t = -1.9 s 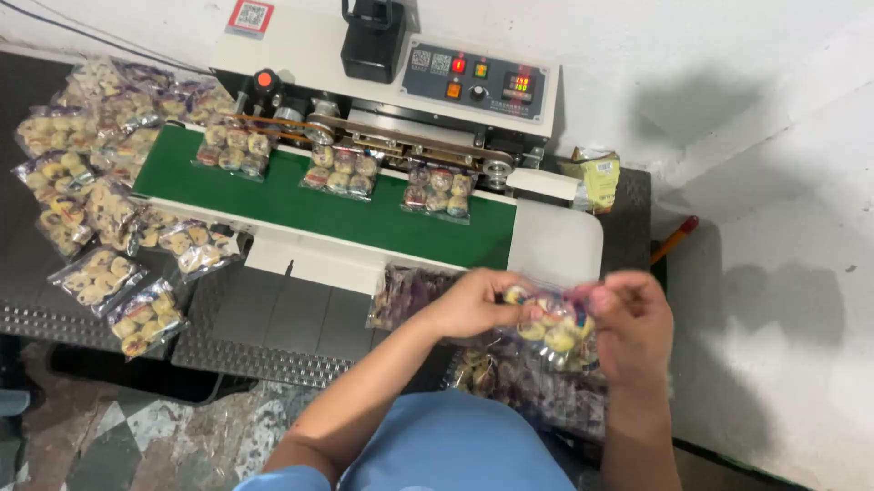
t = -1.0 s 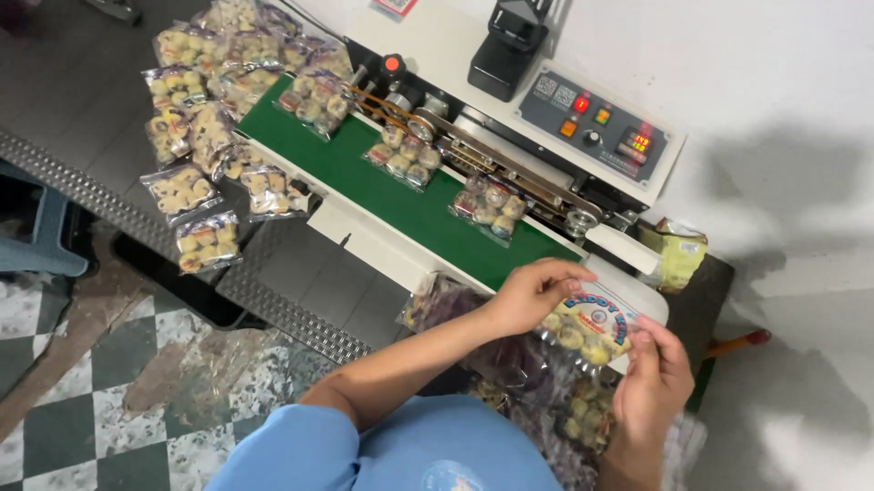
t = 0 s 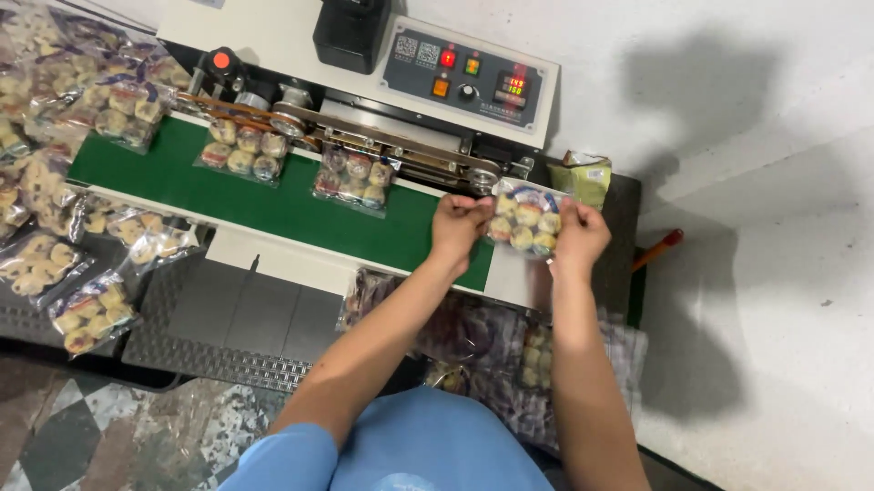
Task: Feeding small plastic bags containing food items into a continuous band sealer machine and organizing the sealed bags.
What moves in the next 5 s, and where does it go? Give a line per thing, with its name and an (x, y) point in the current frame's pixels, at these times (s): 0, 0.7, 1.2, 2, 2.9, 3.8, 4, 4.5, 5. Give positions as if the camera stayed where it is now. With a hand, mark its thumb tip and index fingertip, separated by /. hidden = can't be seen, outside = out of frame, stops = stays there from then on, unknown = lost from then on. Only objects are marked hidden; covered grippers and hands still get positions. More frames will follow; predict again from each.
clear bag of round cookies: (526, 218) (395, 234) stops
clear bag of round cookies: (538, 357) (538, 357) (548, 364) (492, 333) (532, 223) (494, 249) stops
clear bag of round cookies: hidden hidden hidden hidden hidden (553, 363) (563, 369) (566, 374) (558, 380)
left hand: (492, 206)/(473, 201) (408, 225)/(417, 222) (393, 224)/(401, 223) (500, 281)/(500, 279) (489, 222)/(487, 222) (430, 234)/(437, 233) (424, 234)/(434, 234) (421, 242)/(430, 249) (549, 375)/(549, 347)
right hand: (565, 200)/(566, 203) (568, 300)/(575, 305) (575, 387)/(570, 386) (546, 298)/(548, 298) (544, 240)/(551, 238) (562, 232)/(566, 236) (589, 347)/(593, 351) (584, 392)/(590, 394) (589, 360)/(597, 346)

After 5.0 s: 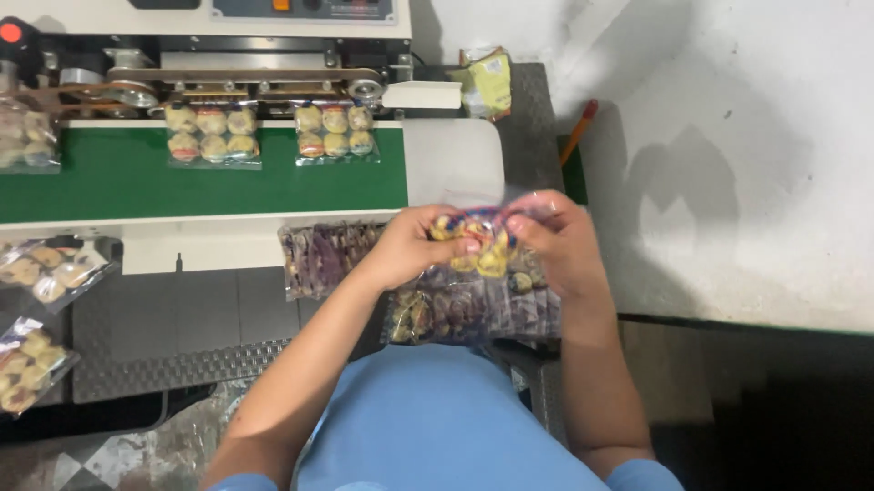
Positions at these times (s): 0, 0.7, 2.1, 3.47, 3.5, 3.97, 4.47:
clear bag of round cookies: (475, 243) (428, 171) (184, 133) stops
clear bag of round cookies: hidden hidden hidden (539, 258) (542, 258) (522, 258) (594, 273)
left hand: (477, 251)/(472, 226) (383, 167)/(394, 146) (320, 143)/(328, 151) (307, 193)/(309, 187) (318, 199)/(324, 194) (26, 325)/outside (76, 243)/(64, 240)
right hand: (506, 221)/(512, 207) (459, 148)/(463, 139) (462, 104)/(466, 109) (561, 264)/(569, 266) (560, 262)/(567, 263) (562, 242)/(578, 248) (621, 251)/(639, 259)

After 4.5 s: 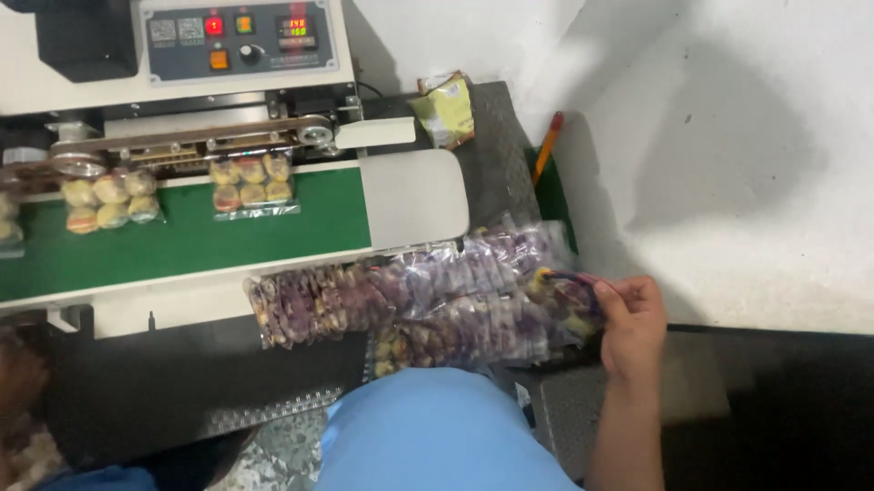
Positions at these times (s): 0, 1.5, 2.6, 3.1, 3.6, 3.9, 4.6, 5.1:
clear bag of round cookies: (567, 303) (359, 185) (338, 157) (259, 187) stops
clear bag of round cookies: hidden hidden hidden hidden hidden hidden (433, 305) (476, 282)
stack of purple-printed cookie bags: (289, 306) (289, 306) (289, 306) (276, 309) (264, 313) (263, 314) (426, 311) hidden
left hand: (55, 317)/(44, 315) (330, 195)/(333, 179) (275, 207)/(265, 201) (283, 347)/(253, 302) (306, 345)/(248, 291) (303, 344)/(247, 295) (435, 279)/(435, 259) (455, 262)/(446, 258)
right hand: (592, 277)/(611, 284) (408, 180)/(403, 165) (382, 126)/(388, 133) (308, 297)/(314, 292) (264, 328)/(308, 297) (281, 308)/(298, 311) (462, 292)/(482, 303) (497, 274)/(517, 267)

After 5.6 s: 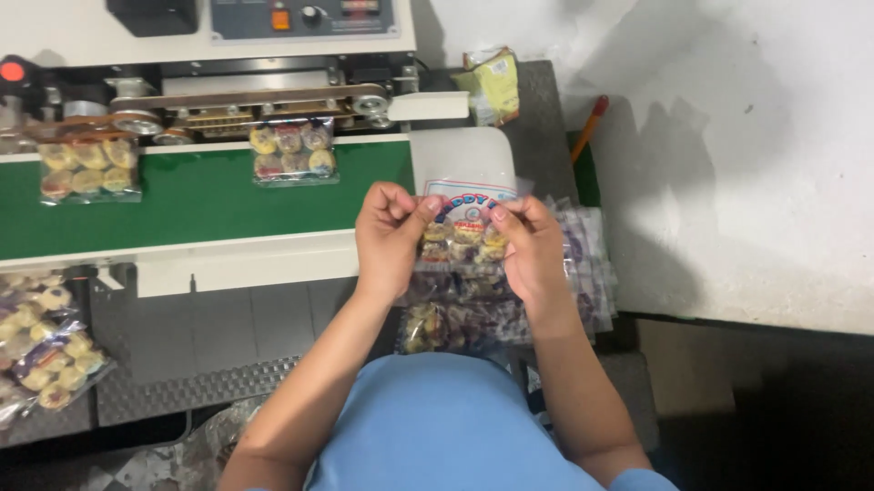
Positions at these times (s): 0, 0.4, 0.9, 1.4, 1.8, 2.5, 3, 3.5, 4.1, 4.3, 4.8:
clear bag of round cookies: (464, 229) (314, 209) (336, 99) (395, 91) (343, 114) (348, 157) stops
clear bag of round cookies: hidden hidden (467, 253) (467, 253) (467, 253) (486, 263) (487, 263) (489, 265) (495, 266) (491, 266) (481, 273)
left hand: (438, 198)/(412, 204) (360, 194)/(377, 180) (376, 172)/(375, 162) (394, 126)/(374, 128) (326, 177)/(321, 176) (304, 179)/(303, 182) (287, 185)/(282, 185) (270, 187)/(264, 185) (245, 186)/(236, 186) (234, 185)/(224, 186) (354, 256)/(358, 254)
right hand: (494, 208)/(503, 211) (462, 183)/(465, 168) (439, 165)/(440, 154) (470, 104)/(469, 107) (423, 102)/(426, 105) (500, 273)/(531, 256) (505, 279)/(528, 263) (507, 269)/(530, 257) (525, 274)/(545, 254) (512, 285)/(552, 260) (502, 300)/(527, 290)

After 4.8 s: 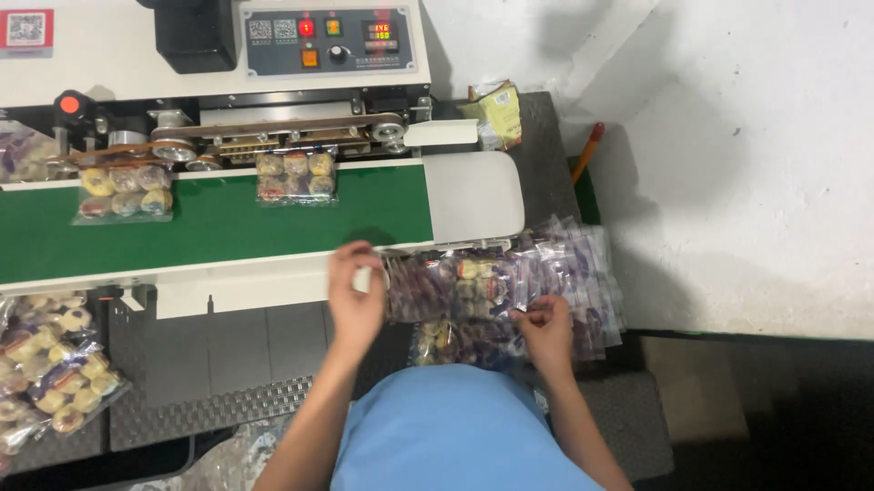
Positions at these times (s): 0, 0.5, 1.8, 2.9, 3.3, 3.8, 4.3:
clear bag of round cookies: (492, 286) (495, 307) (435, 239) (393, 142) (375, 157) stops
clear bag of round cookies: hidden hidden (479, 270) (479, 270) (479, 270) (495, 273) (519, 275)
left hand: (371, 269)/(376, 268) (477, 325)/(472, 274) (397, 230)/(399, 224) (349, 194)/(346, 187) (342, 195)/(337, 190) (323, 196)/(316, 194) (424, 251)/(423, 226)
right hand: (511, 314)/(535, 304) (528, 305)/(529, 305) (479, 221)/(475, 216) (434, 127)/(440, 132) (484, 233)/(485, 245) (518, 285)/(542, 276) (528, 249)/(544, 261)

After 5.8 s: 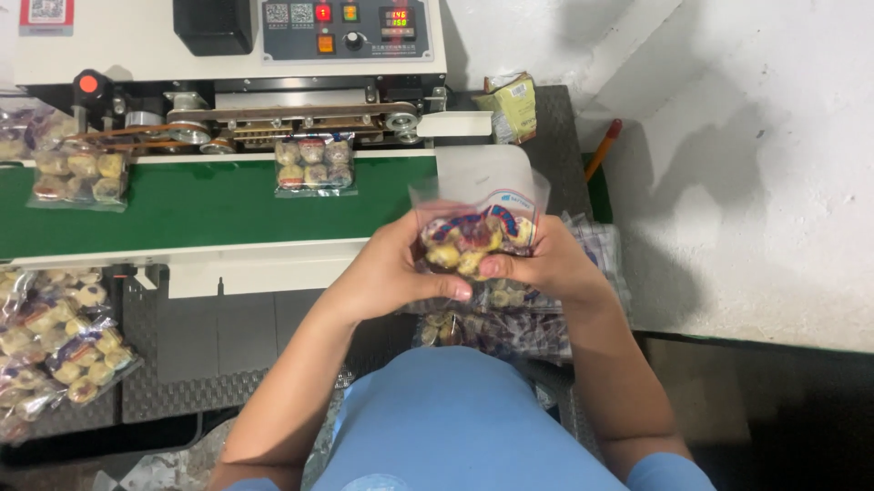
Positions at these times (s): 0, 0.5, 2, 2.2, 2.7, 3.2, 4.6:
clear bag of round cookies: (478, 232) (479, 227) (431, 158) (436, 169) (459, 150) (417, 142) (371, 165)
left hand: (473, 289)/(463, 216) (464, 276)/(454, 241) (402, 177)/(403, 148) (412, 178)/(407, 171) (428, 142)/(413, 147) (364, 180)/(361, 174) (487, 278)/(488, 231)
right hand: (471, 267)/(476, 247) (472, 268)/(490, 225) (466, 173)/(468, 144) (464, 171)/(462, 158) (494, 122)/(494, 133) (448, 118)/(460, 127) (514, 272)/(529, 262)

